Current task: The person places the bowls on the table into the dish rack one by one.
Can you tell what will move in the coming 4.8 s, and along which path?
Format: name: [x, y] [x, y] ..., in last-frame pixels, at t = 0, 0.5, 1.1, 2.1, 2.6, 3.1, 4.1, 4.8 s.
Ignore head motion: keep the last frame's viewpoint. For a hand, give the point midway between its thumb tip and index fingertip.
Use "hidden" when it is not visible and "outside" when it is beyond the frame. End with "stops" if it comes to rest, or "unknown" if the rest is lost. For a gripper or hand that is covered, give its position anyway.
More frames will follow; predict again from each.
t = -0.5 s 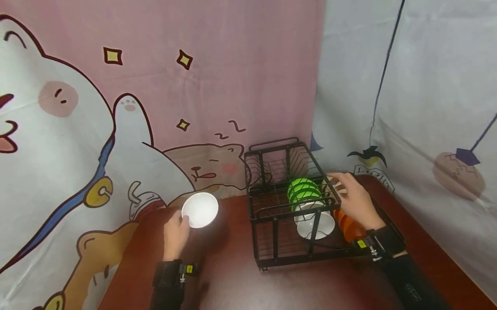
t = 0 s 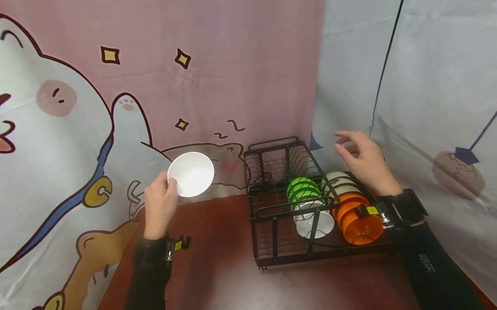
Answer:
white bowl: [190, 174] [228, 167] [268, 188] [356, 155] [352, 192] [343, 210] [317, 226] [316, 232]
left hand: [169, 178] [207, 165] [248, 176] [205, 224] [204, 248] stops
right hand: [336, 140] [298, 137] [272, 170] [364, 145] [359, 180] [348, 197] [322, 227] [318, 231]

